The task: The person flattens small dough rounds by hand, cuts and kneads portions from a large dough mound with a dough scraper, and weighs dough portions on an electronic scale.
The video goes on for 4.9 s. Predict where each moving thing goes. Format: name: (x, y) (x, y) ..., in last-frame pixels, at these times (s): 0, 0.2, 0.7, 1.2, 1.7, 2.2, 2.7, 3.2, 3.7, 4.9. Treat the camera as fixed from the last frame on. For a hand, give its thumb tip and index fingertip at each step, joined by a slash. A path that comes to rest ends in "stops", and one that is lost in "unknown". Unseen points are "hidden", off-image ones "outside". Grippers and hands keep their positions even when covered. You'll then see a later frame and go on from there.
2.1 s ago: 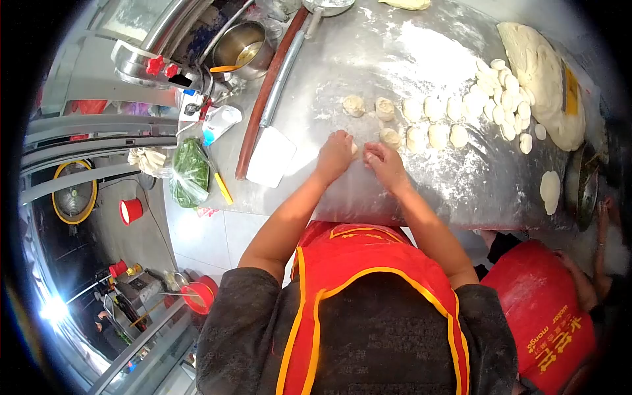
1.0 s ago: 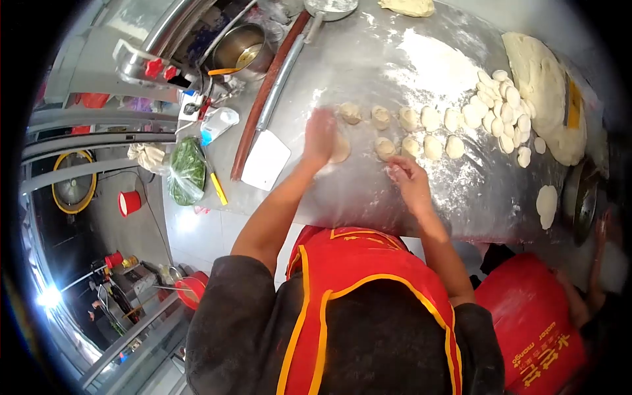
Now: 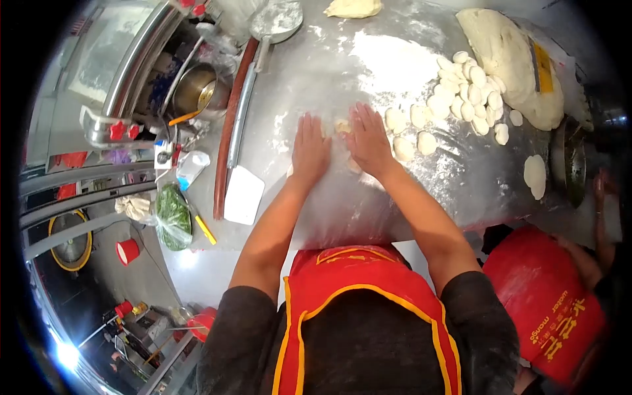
left hand: (326, 137)/(315, 117) (321, 136)/(309, 116) (281, 158)/(275, 145) (288, 165)/(284, 151) (296, 169)/(294, 156) (287, 174)/(283, 162) (298, 137)/(294, 123) (281, 143)/(276, 131) (319, 114)/(304, 99) (369, 149)/(353, 126)
right hand: (346, 134)/(354, 110) (393, 91)/(399, 74) (421, 82)/(421, 76) (439, 118)/(444, 110) (390, 158)/(388, 146) (418, 122)/(424, 109) (428, 116)/(431, 104) (343, 120)/(333, 110) (418, 96)/(421, 73) (350, 114)/(347, 89)

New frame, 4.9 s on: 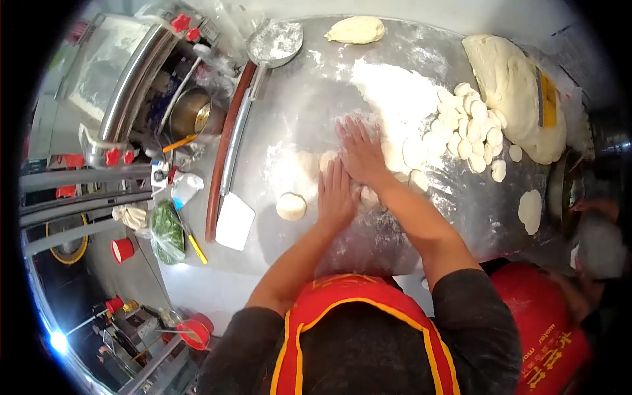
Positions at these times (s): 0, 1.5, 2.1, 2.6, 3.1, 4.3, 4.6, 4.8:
small dough round: (305, 164) (305, 164) (305, 164) (334, 161) hidden hidden hidden hidden
small dough round: (419, 182) (418, 182) (393, 186) hidden hidden hidden hidden hidden
stack of flattened dough rounds: hidden hidden hidden hidden (336, 183) (370, 208) (374, 211) (375, 212)
stack of flattened dough rounds: hidden hidden hidden (394, 155) (380, 168) (408, 159) (403, 163) (404, 172)
left hand: (359, 188)/(344, 163) (304, 193)/(297, 181) (349, 196)/(335, 186) (346, 179)/(332, 159) (344, 189)/(329, 168) (376, 218)/(362, 184) (386, 223)/(374, 186) (380, 231)/(371, 189)
right hand: (342, 151)/(341, 125) (423, 176)/(435, 158) (387, 191)/(398, 179) (390, 166)/(400, 141) (377, 185)/(390, 156) (406, 162)/(424, 136) (399, 179)/(418, 145) (400, 187)/(417, 151)

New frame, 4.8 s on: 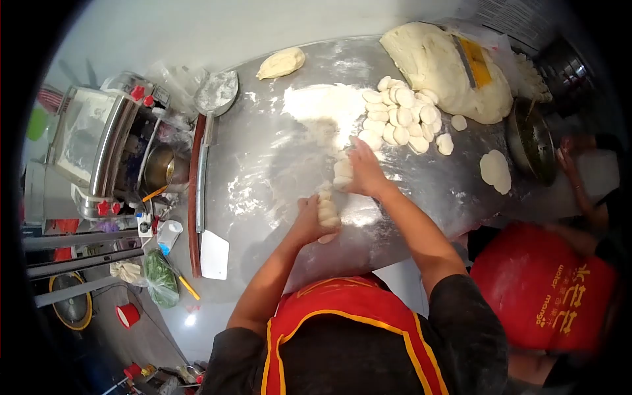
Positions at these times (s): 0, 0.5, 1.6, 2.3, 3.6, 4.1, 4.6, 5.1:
stack of flattened dough rounds: (327, 214) (333, 217) (331, 220) (335, 222) (376, 154) (412, 67) hidden hidden
stack of flattened dough rounds: (344, 172) (340, 180) (371, 200) (375, 205) (404, 72) hidden hidden hidden
left hand: (336, 230)/(318, 195) (339, 233)/(332, 200) (339, 237)/(331, 203) (340, 237)/(330, 202) (376, 146)/(369, 141) (423, 82)/(411, 76) (383, 129)/(365, 111) (279, 215)/(258, 202)
right hand: (344, 186)/(350, 150) (344, 196)/(336, 168) (367, 206)/(374, 188) (374, 203)/(377, 195) (401, 81)/(406, 68) (450, 157)/(451, 140) (391, 161)/(385, 147) (370, 206)/(368, 190)

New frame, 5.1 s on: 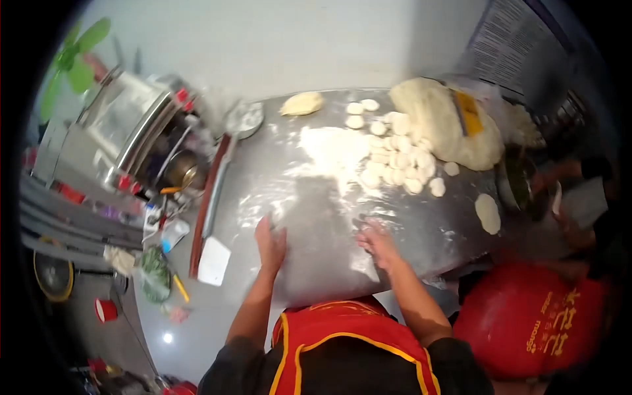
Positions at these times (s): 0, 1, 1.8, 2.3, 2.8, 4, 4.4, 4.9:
left hand: (283, 231)/(267, 215) (275, 246)/(254, 229) (133, 382)/(122, 376) outside outside (286, 205)/(279, 175) (271, 225)/(250, 216) (291, 208)/(277, 194)
right hand: (365, 230)/(365, 218) (313, 236)/(313, 228) (229, 383)/(227, 378) outside outside/(211, 393) (356, 266)/(356, 253) (385, 259)/(401, 249) (403, 237)/(422, 234)

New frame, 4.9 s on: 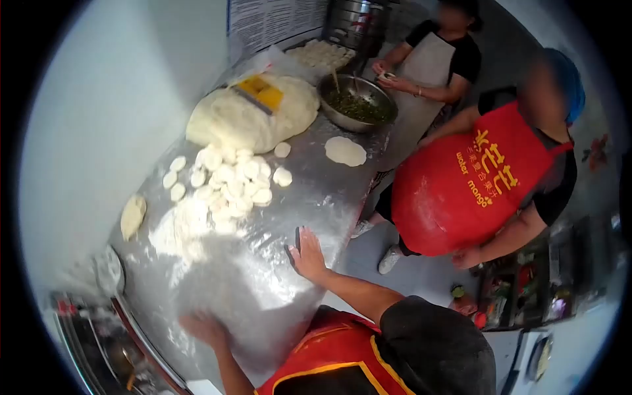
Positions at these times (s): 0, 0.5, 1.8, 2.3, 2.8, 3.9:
yellow dough scraper: (259, 94) (259, 94) (259, 94) (259, 94) (260, 93) (230, 198)
left hand: (200, 309)/(182, 310) (198, 314)/(179, 315) (192, 288)/(187, 287) (175, 289)/(175, 285) (232, 291)/(229, 291) (250, 266)/(243, 262)
right hand: (292, 245)/(305, 227) (232, 272)/(234, 250) (171, 255)/(177, 267) (250, 267)/(242, 240) (276, 107)/(288, 92) (211, 225)/(211, 225)

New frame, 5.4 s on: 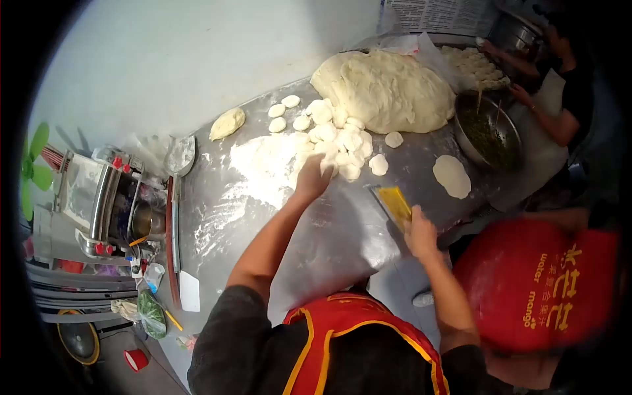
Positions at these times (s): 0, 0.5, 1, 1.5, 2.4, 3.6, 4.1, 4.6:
yellow dough scraper: (393, 205) (402, 178) (400, 176) (401, 163) (404, 168) (378, 188) (385, 195) (379, 197)
left hand: (331, 169)/(324, 156) (352, 121)/(339, 116) (305, 107)/(309, 106) (361, 131)/(347, 116) (372, 133)/(368, 128) (329, 218)/(324, 199) (323, 237)/(317, 219) (328, 233)/(322, 215)
right hand: (408, 223)/(414, 215) (405, 214)/(411, 209) (406, 213)/(414, 207) (409, 207)/(415, 202) (408, 209)/(414, 204) (396, 212)/(401, 208) (393, 213)/(400, 208) (394, 212)/(400, 203)

